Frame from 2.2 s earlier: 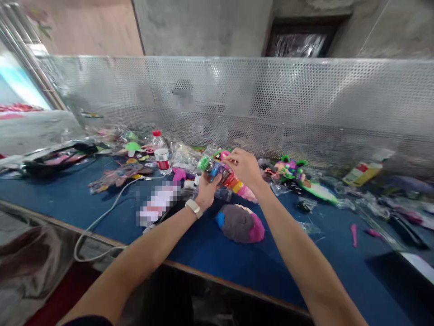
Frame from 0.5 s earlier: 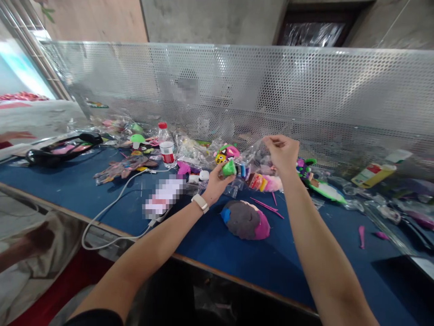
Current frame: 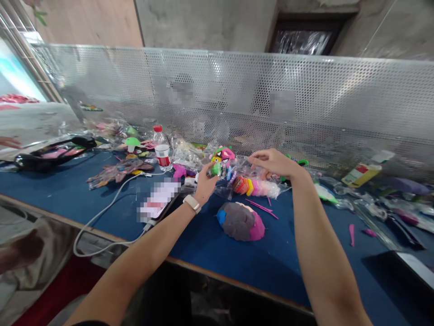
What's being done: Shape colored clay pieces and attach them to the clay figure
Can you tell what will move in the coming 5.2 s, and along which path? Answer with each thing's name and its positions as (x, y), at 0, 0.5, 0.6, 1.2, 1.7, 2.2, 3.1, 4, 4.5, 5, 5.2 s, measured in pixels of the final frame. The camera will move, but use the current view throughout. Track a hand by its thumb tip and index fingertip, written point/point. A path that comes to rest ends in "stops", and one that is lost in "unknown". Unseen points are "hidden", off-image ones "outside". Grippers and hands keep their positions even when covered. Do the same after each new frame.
long clear plastic bag: (243, 179) (243, 175) (242, 172) (238, 172) (238, 174) (239, 176) (242, 161) (238, 159) (241, 159) (240, 154) (252, 130)
green clay packet: (215, 169) (212, 167) (209, 166) (209, 167) (208, 165) (211, 162) (216, 158) (206, 151) (215, 155) (214, 179) hidden
yellow clay packet: (250, 187) (246, 184) (246, 181) (244, 177) (244, 177) (245, 179) (247, 188) stops
orange clay packet: (243, 186) (240, 182) (240, 180) (238, 176) (239, 178) (239, 179) (237, 185) stops
pink clay packet: (258, 187) (255, 184) (255, 180) (252, 177) (253, 177) (253, 179) (254, 183) stops
white clay packet: (273, 190) (270, 185) (269, 180) (264, 178) (265, 178) (267, 180) (273, 159) (272, 157) (271, 195) stops
left hand: (221, 177)/(217, 164) (223, 169)/(214, 160) (220, 167)/(211, 160) (220, 164)/(211, 163) (218, 162)/(212, 161) (217, 164)/(214, 155) (221, 169)/(211, 146) (206, 157)/(203, 154) (207, 157)/(210, 156) unknown
right hand: (246, 158)/(248, 164) (247, 146)/(249, 153) (244, 146)/(245, 153) (246, 153)/(242, 159) (263, 156)/(261, 158) (259, 171)/(266, 178) (280, 144)/(275, 152) (276, 140)/(280, 152) (277, 141)/(279, 152) (279, 139)/(280, 152) (283, 143)/(278, 153)

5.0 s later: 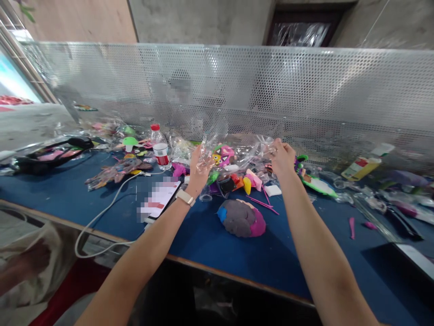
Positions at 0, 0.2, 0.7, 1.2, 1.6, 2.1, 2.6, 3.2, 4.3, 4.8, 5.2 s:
long clear plastic bag: (239, 151) (251, 127) (237, 133) (208, 127) hidden hidden hidden hidden hidden hidden hidden
yellow clay packet: (247, 186) (247, 186) (247, 186) (247, 186) (248, 184) (248, 175) stops
orange clay packet: (238, 183) (238, 183) (238, 183) (238, 183) (242, 175) (246, 166) (240, 167) stops
white clay packet: (273, 190) (273, 190) (273, 190) (273, 190) (272, 188) (270, 186) (268, 184) (263, 180) (258, 185) hidden hidden
blue clay packet: (225, 176) (225, 176) (231, 189) (233, 183) (237, 181) (238, 167) (237, 169) (235, 174) hidden hidden (236, 175)
right hand: (278, 135)/(279, 148) (282, 139)/(277, 149) (267, 139)/(264, 147) (235, 147)/(242, 139) (250, 189)/(250, 173) (252, 181)/(253, 167) (267, 187)/(264, 183) (264, 171)/(264, 179) (258, 176)/(255, 177) (247, 178)/(259, 169) (242, 181)/(246, 170)

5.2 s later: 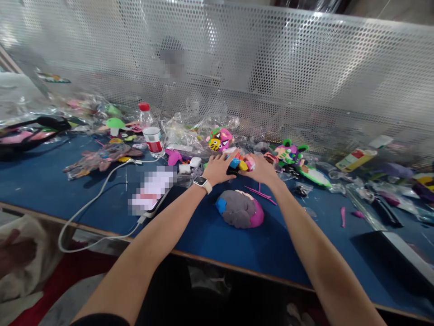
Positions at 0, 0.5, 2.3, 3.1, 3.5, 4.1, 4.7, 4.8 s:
green clay packet: (208, 163) (208, 163) (247, 162) stops
yellow clay packet: (243, 166) (253, 161) hidden (255, 171) stops
orange clay packet: (240, 156) (240, 156) (245, 177) hidden hidden hidden (250, 132) (258, 133)
pink clay packet: (250, 163) (261, 159) hidden hidden hidden hidden hidden hidden
blue clay packet: (235, 164) (235, 166) (255, 148) (255, 148) (257, 147) (254, 149) hidden hidden
left hand: (233, 174)/(236, 149) (235, 171)/(232, 157) (243, 183)/(243, 163) (227, 158)/(231, 155) (230, 151)/(235, 142) (233, 142)/(242, 139) (252, 134)/(255, 128) (260, 136)/(264, 130)
right hand: (240, 171)/(244, 159) (251, 165)/(258, 154) (255, 153)/(258, 148) (257, 157)/(256, 155) (262, 154)/(261, 151) (254, 154)/(254, 147) (234, 164)/(234, 147) (235, 167)/(236, 150)

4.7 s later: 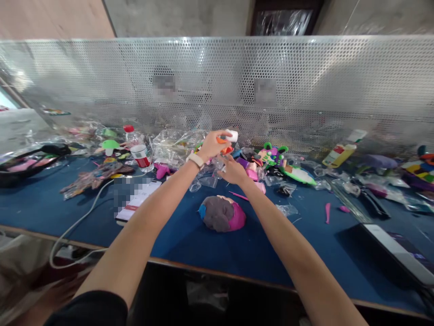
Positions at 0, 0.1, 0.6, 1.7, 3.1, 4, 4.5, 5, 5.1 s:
orange clay packet: (223, 142) (233, 143) (243, 156) (236, 167) stops
pink clay packet: hidden hidden (257, 187) hidden (256, 181) (220, 181) (224, 176) (226, 173) (226, 172)
left hand: (230, 143)/(232, 137) (238, 144)/(241, 139) (247, 158)/(246, 156) (206, 179)/(206, 175) (211, 176)/(211, 177) (223, 182)/(224, 177) (223, 183)/(222, 182) (226, 181)/(221, 187) (225, 179)/(221, 187)
right hand: (218, 172)/(218, 156) (220, 175)/(220, 159) (218, 182)/(219, 172) (236, 172)/(237, 166) (253, 186)/(247, 177) (227, 180)/(227, 183) (226, 176)/(228, 181) (224, 181)/(225, 184) (223, 182)/(225, 185)

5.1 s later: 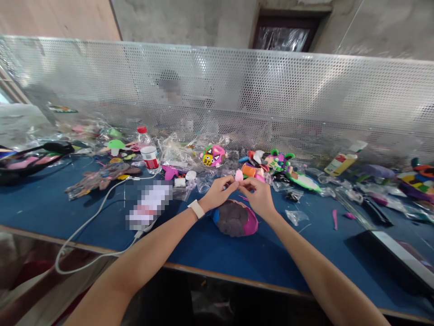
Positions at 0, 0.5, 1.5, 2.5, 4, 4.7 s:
left hand: (241, 183)/(235, 190) (239, 182)/(237, 188) (235, 187)/(234, 191) (178, 195)/(169, 177) (236, 187)/(235, 190) (239, 190)/(238, 177)
right hand: (238, 185)/(238, 188) (237, 187)/(238, 189) (234, 190)/(235, 194) (246, 181)/(248, 189) (239, 187)/(243, 192) (246, 181)/(249, 185)

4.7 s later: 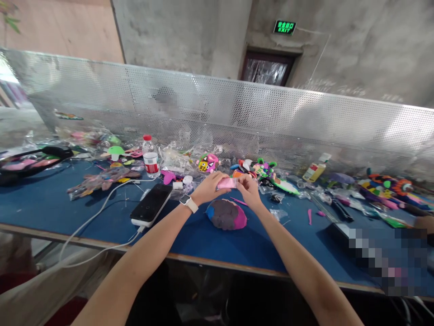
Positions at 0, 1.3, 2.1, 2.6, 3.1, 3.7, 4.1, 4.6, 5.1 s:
gray, pink and blue clay figure: (227, 215) (227, 215) (227, 215) (227, 215) (227, 215) (228, 218) (223, 218) (217, 215) (218, 179)
pink clay packet: (227, 183) (225, 185) (215, 176) hidden hidden hidden hidden hidden hidden
left hand: (231, 190)/(230, 179) (228, 181)/(229, 186) (216, 175)/(217, 178) (214, 182)/(214, 185) (236, 205)/(231, 199) (237, 199)/(227, 203) (232, 202)/(227, 206) (230, 199)/(228, 200) (214, 169)/(217, 169)
right hand: (236, 182)/(239, 186) (224, 196)/(219, 186) (250, 175)/(254, 181) (242, 176)/(241, 183) (240, 185)/(238, 184) (243, 215)/(242, 215) (241, 212)/(233, 205) (232, 200)/(229, 199) (230, 190)/(228, 188)

